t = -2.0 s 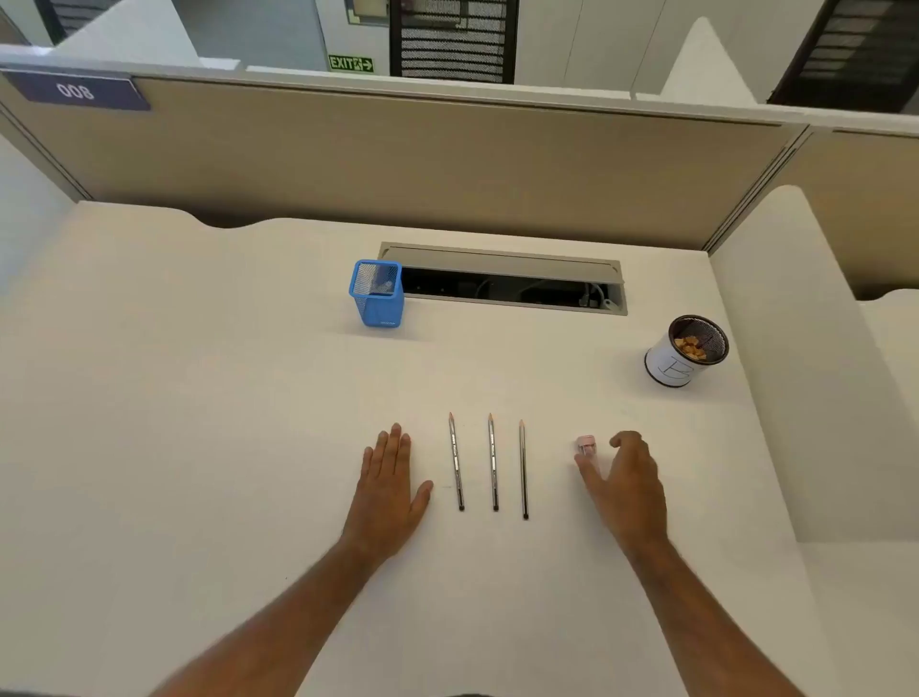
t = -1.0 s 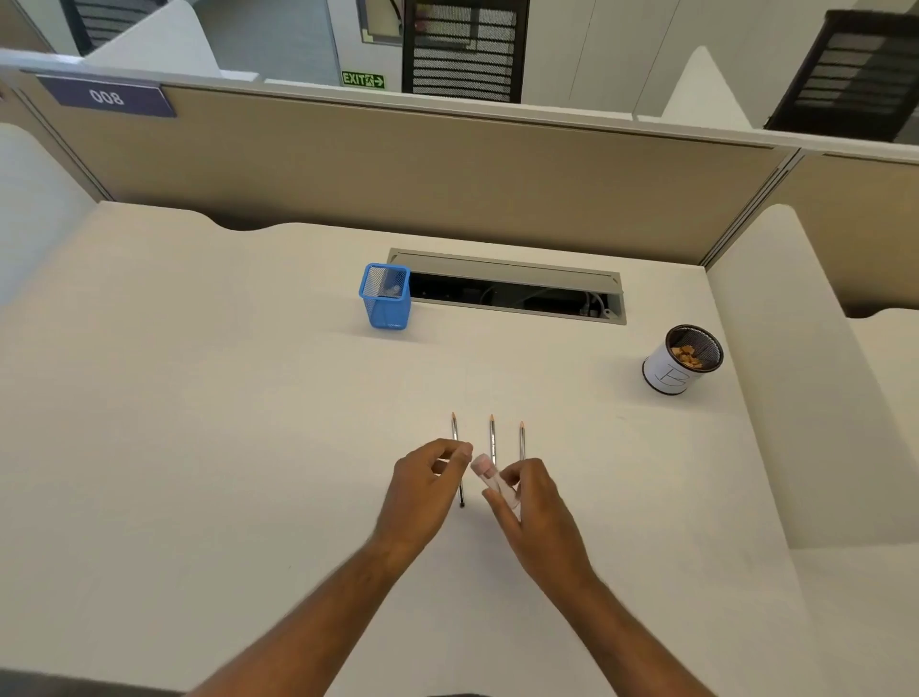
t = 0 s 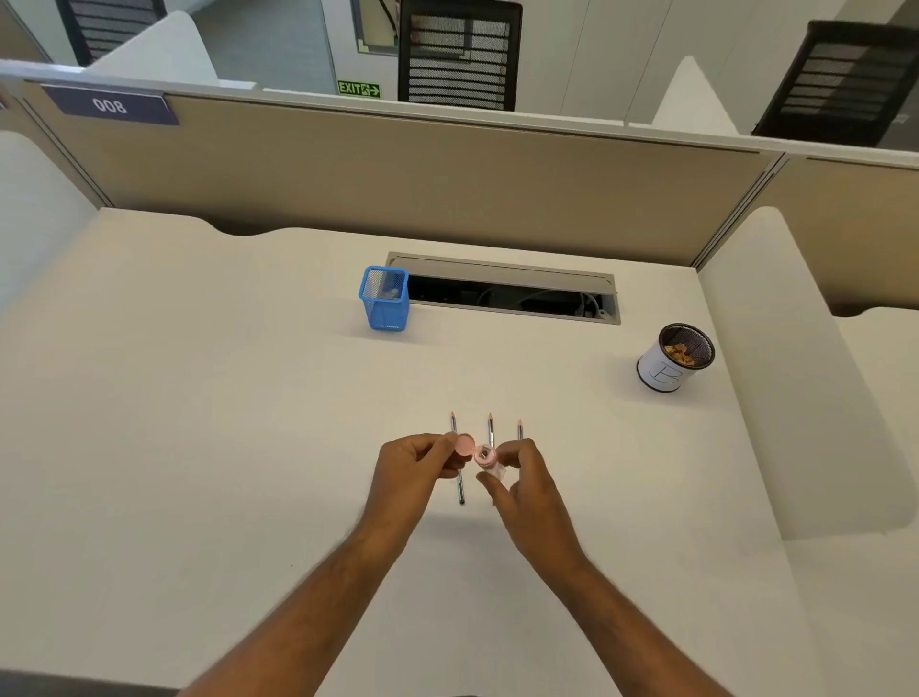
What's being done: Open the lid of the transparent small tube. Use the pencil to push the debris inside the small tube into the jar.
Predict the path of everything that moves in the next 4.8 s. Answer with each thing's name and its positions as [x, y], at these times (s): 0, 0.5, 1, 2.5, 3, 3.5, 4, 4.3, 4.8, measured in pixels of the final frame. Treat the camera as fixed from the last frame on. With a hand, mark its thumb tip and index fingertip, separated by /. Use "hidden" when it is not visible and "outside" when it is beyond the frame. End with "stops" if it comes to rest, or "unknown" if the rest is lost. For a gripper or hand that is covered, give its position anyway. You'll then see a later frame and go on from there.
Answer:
clear tube sharpener with pink lid: [488, 461] [481, 452] [456, 443] [433, 435] [432, 437] [436, 439] [431, 424] [441, 431] [437, 423]
striped black and silver pencil: [520, 434] [520, 434] [520, 434] [512, 468] [513, 469] [517, 462] [513, 445] [524, 444] [527, 437]
left hand: [449, 434]/[465, 436] [480, 480]/[475, 442] [450, 454]/[447, 432] [420, 438]/[418, 417] [415, 441]/[413, 420] [422, 439]/[424, 420] [416, 427]/[419, 410] [426, 436]/[428, 416] [423, 427]/[425, 407]
right hand: [482, 474]/[494, 461] [476, 463]/[478, 430] [492, 473]/[491, 470] [554, 496]/[553, 501] [546, 486]/[549, 484] [567, 457]/[554, 478] [560, 456]/[550, 453] [570, 431]/[559, 464] [561, 448]/[553, 443]

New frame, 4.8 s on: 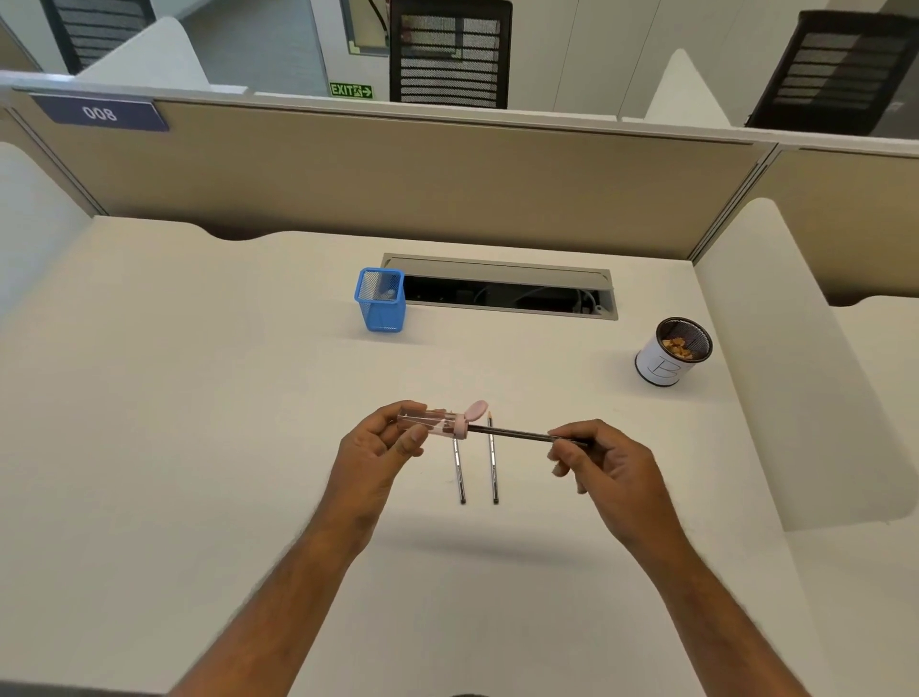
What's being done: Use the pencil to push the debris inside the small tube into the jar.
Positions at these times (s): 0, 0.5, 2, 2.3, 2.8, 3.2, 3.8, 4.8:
striped black and silver pencil: [523, 435] [516, 441] [506, 449] [505, 446] [500, 435] [504, 445] stops
right hand: [560, 446]/[551, 441] [562, 439]/[539, 441] [555, 457]/[551, 481] [562, 441]/[536, 457] [555, 446]/[546, 441] [562, 438]/[553, 473] [559, 450]/[550, 446] [551, 455]/[548, 446]

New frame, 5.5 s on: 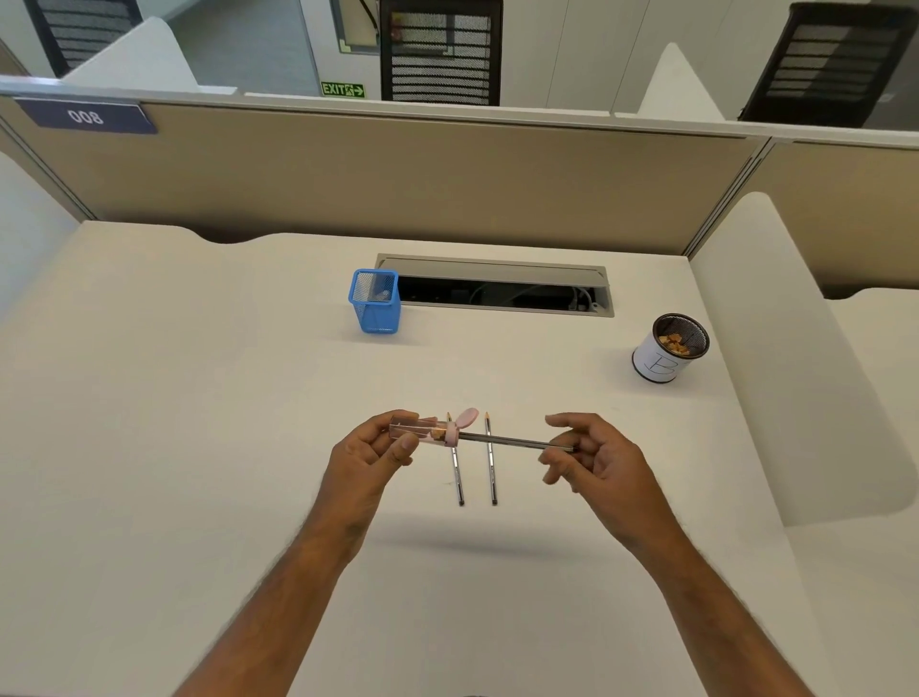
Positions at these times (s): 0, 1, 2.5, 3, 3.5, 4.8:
clear tube sharpener with pink lid: [427, 431] [427, 436] [409, 449] [415, 461] [413, 458] [413, 453]
striped black and silver pencil: [508, 441] [509, 445] [550, 467] [548, 461] [541, 455] [540, 454]
left hand: [412, 436]/[414, 417] [413, 441]/[415, 422] [403, 466]/[399, 444] [414, 477]/[406, 459] [419, 478]/[406, 458] [411, 466]/[404, 450]
right hand: [549, 450]/[548, 426] [551, 453]/[545, 450] [553, 494]/[558, 507] [550, 475]/[564, 487] [538, 472]/[557, 480] [512, 485]/[519, 493]

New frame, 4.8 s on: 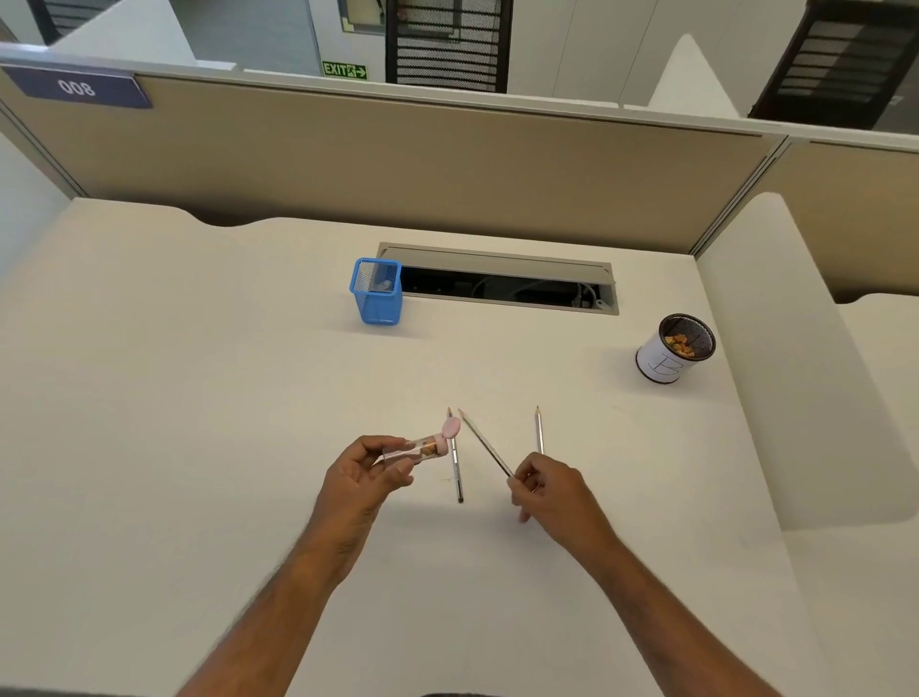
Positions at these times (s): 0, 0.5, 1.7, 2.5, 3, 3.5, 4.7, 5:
striped black and silver pencil: [495, 456] [516, 465] [509, 468] [510, 456] [508, 463] [509, 461] [503, 466] [504, 474]
left hand: [413, 464]/[405, 447] [406, 442]/[403, 431] [408, 457]/[410, 433] [410, 450]/[412, 429] [409, 457]/[412, 435] [411, 451]/[409, 432] [408, 450]/[407, 431] [411, 452]/[411, 438]
right hand: [513, 484]/[521, 493] [559, 485]/[554, 480] [553, 472]/[545, 456] [564, 464]/[556, 444] [563, 462]/[551, 473] [557, 468]/[546, 454] [549, 474]/[541, 472] [549, 463]/[540, 498]

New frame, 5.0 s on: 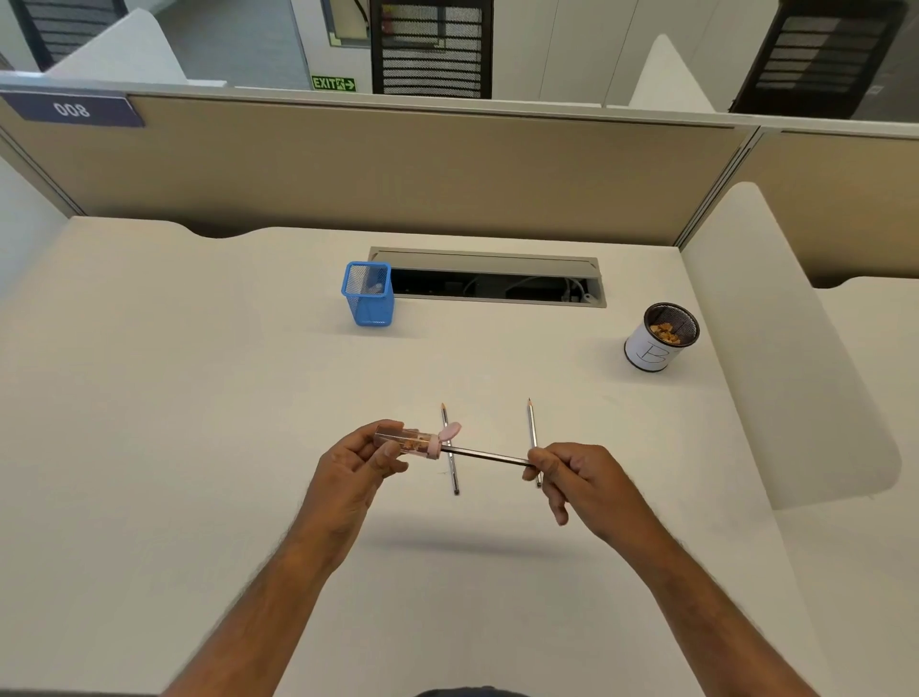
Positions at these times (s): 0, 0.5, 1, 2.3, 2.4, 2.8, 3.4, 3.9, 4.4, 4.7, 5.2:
clear tube sharpener with pink lid: [409, 441] [410, 435] [408, 435] [408, 436] [408, 436] [406, 435] [407, 438] [403, 435] [399, 438] [385, 433] [398, 451]
striped black and silver pencil: [490, 456] [493, 445] [490, 450] [489, 448] [489, 452] [488, 445] [487, 455] [483, 450] [502, 464] [516, 458] [513, 466]
left hand: [402, 441]/[403, 430] [401, 435]/[403, 420] [396, 437]/[400, 424] [393, 439]/[399, 423] [394, 441]/[400, 425] [398, 431]/[398, 422] [397, 434]/[401, 424] [391, 432]/[397, 423] [386, 440]/[392, 425] [370, 439]/[378, 422] [386, 461]/[387, 442]
right hand: [536, 447]/[528, 482] [538, 455]/[528, 450] [532, 455]/[522, 442] [539, 451]/[529, 461] [538, 448]/[529, 471] [526, 461]/[524, 442] [534, 447]/[527, 480] [525, 462]/[520, 462] [539, 462]/[538, 499] [543, 472]/[542, 498] [513, 493]/[521, 506]

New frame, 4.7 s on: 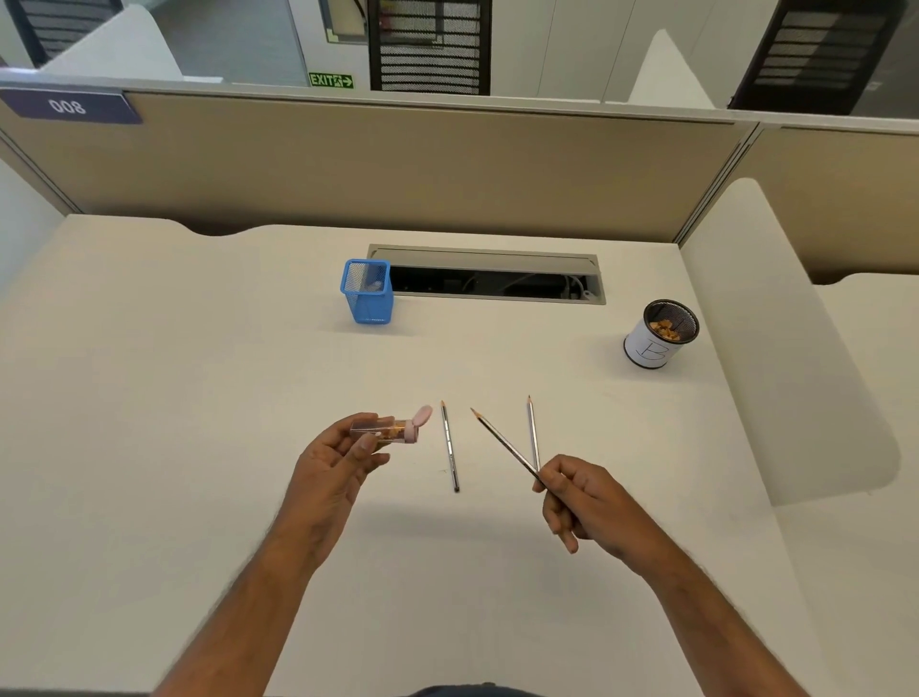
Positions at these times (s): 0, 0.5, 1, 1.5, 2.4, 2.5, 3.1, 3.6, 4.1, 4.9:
clear tube sharpener with pink lid: [385, 431] [398, 449] [394, 454] [397, 449] [394, 448] [392, 447] [388, 447] [400, 450] [408, 455] [411, 459]
striped black and silver pencil: [517, 456] [513, 463] [505, 446] [501, 442] stops
striped black and silver pencil: [449, 447] [449, 447] [449, 447] [449, 447] [447, 440] [447, 442] [458, 501] [511, 469] [501, 473] [493, 477]
left hand: [370, 437]/[378, 420] [386, 459]/[387, 440] [383, 466]/[385, 447] [389, 456]/[388, 442] [385, 455]/[387, 441] [386, 449]/[384, 440] [380, 450]/[380, 438] [388, 452]/[390, 436] [392, 460]/[399, 444] [395, 459]/[403, 445]
right hand: [544, 469]/[543, 496] [514, 490]/[522, 503] [502, 461]/[516, 467] [501, 458]/[516, 462] [447, 459]/[467, 456] [451, 461]/[465, 456] [484, 527]/[493, 530] [548, 491]/[546, 492] [544, 488]/[541, 487] [539, 473]/[531, 496]

